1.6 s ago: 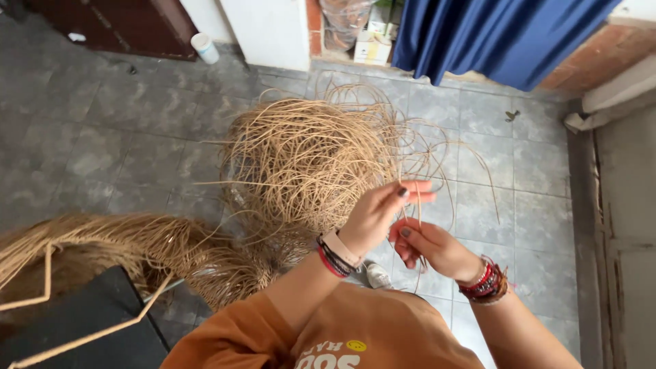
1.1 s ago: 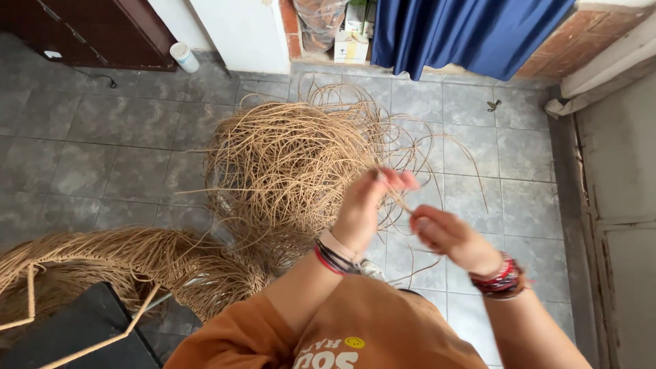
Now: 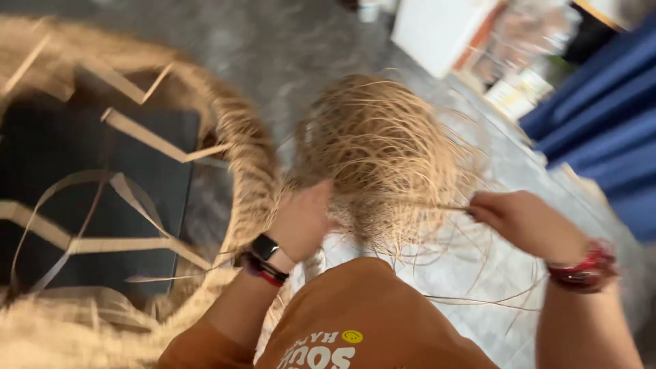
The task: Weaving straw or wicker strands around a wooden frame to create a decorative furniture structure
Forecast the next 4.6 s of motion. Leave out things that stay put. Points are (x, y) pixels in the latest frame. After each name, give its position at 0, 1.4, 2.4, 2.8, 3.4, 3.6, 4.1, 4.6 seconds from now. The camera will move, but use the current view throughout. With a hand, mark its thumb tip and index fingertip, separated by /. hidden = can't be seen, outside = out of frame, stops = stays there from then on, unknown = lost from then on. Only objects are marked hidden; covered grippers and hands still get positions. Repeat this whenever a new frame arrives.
long tan wicker strand: (410, 202) (130, 355) (83, 312) (93, 311) outside (61, 270) (79, 277) (85, 257)
left hand: (322, 220)/(329, 183) outside outside outside (96, 285)/(75, 277) (109, 265)/(70, 266) (101, 293)/(102, 290) (97, 253)/(90, 260)
right hand: (467, 217)/(473, 226) (152, 294)/(165, 288) (96, 244)/(101, 248) (117, 238)/(122, 243) (27, 247)/(11, 257) (73, 252)/(74, 252) (115, 279)/(111, 280) (99, 253)/(88, 256)

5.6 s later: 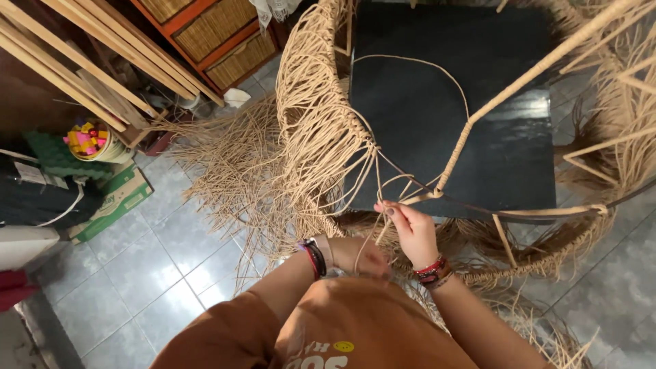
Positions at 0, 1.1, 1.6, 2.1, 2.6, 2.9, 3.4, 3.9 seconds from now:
long tan wicker strand: (380, 197) (380, 192) (382, 190) (375, 189) (374, 185) (372, 185) (366, 188) (396, 170)
left hand: (389, 264)/(390, 267) (373, 251)/(376, 256) (361, 252)/(356, 253) (354, 252)/(349, 246) (368, 247)/(368, 247) (360, 220)/(366, 228) (361, 215)/(364, 193) (400, 135)/(394, 136)
right hand: (388, 206)/(379, 202) (377, 201)/(368, 198) (378, 201)/(368, 194) (378, 196)/(364, 188) (376, 194)/(362, 186) (372, 197)/(362, 183) (371, 203)/(362, 198) (397, 209)/(382, 208)

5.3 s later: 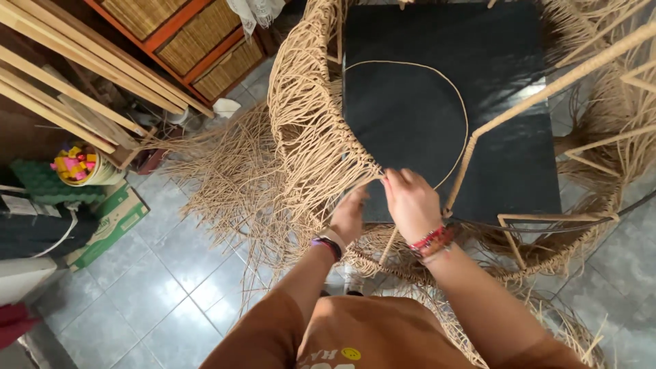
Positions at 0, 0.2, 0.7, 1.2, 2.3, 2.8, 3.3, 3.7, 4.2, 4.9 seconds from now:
long tan wicker strand: (361, 184) (334, 183) hidden hidden hidden hidden hidden hidden hidden hidden
left hand: (361, 203)/(368, 187) (311, 200)/(306, 196) (351, 270)/(361, 265) outside outside outside outside outside outside outside
right hand: (384, 177)/(388, 173) (375, 173)/(381, 166) (413, 269)/(429, 248) outside outside outside outside outside outside outside

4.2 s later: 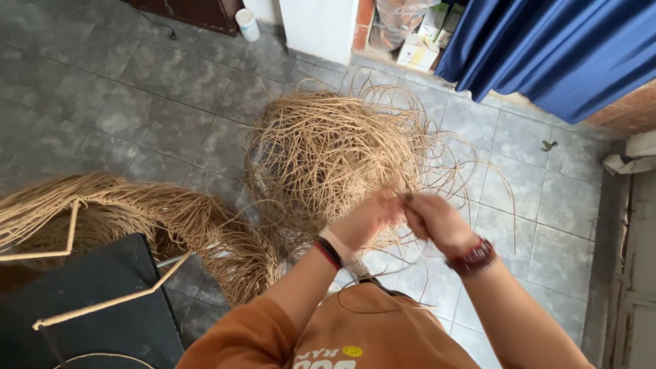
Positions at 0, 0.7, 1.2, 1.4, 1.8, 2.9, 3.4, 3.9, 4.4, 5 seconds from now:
long tan wicker strand: (402, 195) (405, 200) (421, 204) (416, 200) (420, 204) (418, 206) (412, 215) (405, 213) (419, 208) (322, 193)
left hand: (396, 220)/(402, 229) (400, 225)/(410, 226) (415, 246)/(415, 256) (411, 229)/(415, 220) (401, 238)/(402, 248) (364, 189)/(378, 198) (398, 195)/(410, 194) (389, 177)/(405, 170) (368, 182)/(378, 188) (232, 264)/(237, 259)
right hand: (406, 191)/(406, 220) (408, 193)/(407, 217) (417, 197)/(396, 203) (417, 203)/(410, 221) (416, 206)/(396, 211) (417, 224)/(401, 228) (413, 223)/(404, 242) (412, 239)/(394, 245) (448, 231)/(439, 239) (405, 169)/(409, 177)

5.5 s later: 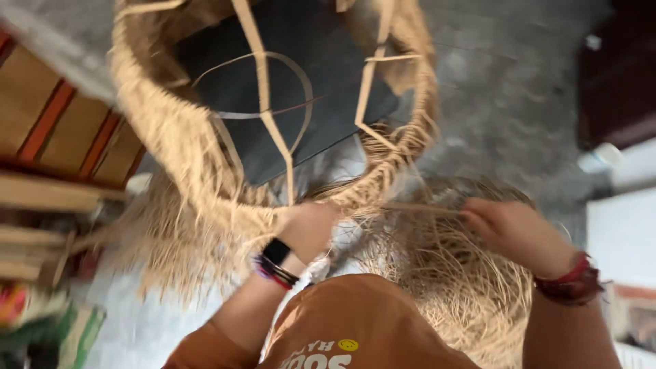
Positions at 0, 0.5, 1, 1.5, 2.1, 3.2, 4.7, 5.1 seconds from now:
long tan wicker strand: (405, 206) (294, 217) (230, 201) (224, 179) (227, 149) (224, 93) (250, 132) (250, 138)
left hand: (322, 223)/(330, 220) (252, 254)/(256, 265) (178, 247)/(183, 251) (202, 212)/(199, 212) (176, 183)/(181, 177) (247, 149)/(241, 123) (259, 158)/(255, 155) (257, 164)/(266, 154)
right hand: (462, 221)/(465, 226) (343, 210)/(335, 200) (280, 177)/(282, 177) (251, 166)/(255, 165) (278, 125)/(279, 133) (248, 91)/(245, 89) (263, 141)/(261, 146) (253, 140)/(249, 139)

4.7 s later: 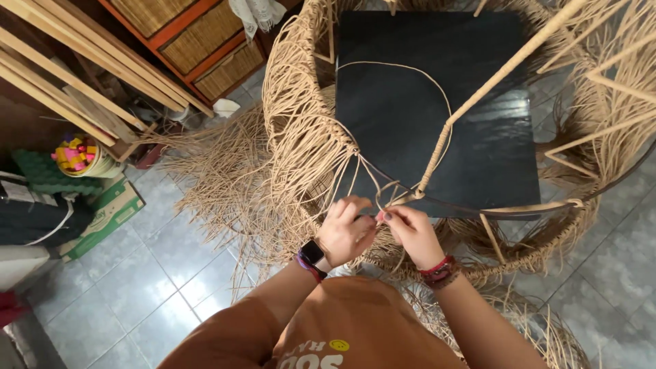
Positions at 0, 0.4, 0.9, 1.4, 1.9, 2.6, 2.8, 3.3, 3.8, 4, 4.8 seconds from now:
long tan wicker strand: (379, 197) (374, 200) (370, 196) (368, 194) (369, 192) (367, 196) (363, 194) (362, 194) (360, 192) (363, 198) (376, 193)
left hand: (373, 233)/(372, 227) (364, 227)/(377, 220) (374, 244)/(374, 248) (367, 260)/(374, 254) (369, 222)/(380, 225) (356, 243)/(362, 247) (358, 245)/(361, 241) (343, 254)/(333, 263) (356, 229)/(370, 230) (351, 238)/(363, 234) (368, 189)/(373, 187)
right hand: (387, 215)/(381, 218) (378, 210)/(375, 206) (370, 207)/(362, 200) (366, 208)/(356, 196) (376, 200)/(360, 196) (389, 195)/(356, 195) (386, 195)/(355, 191) (380, 197)/(352, 189) (379, 198)/(352, 191) (370, 197)/(351, 188) (375, 212)/(372, 197)

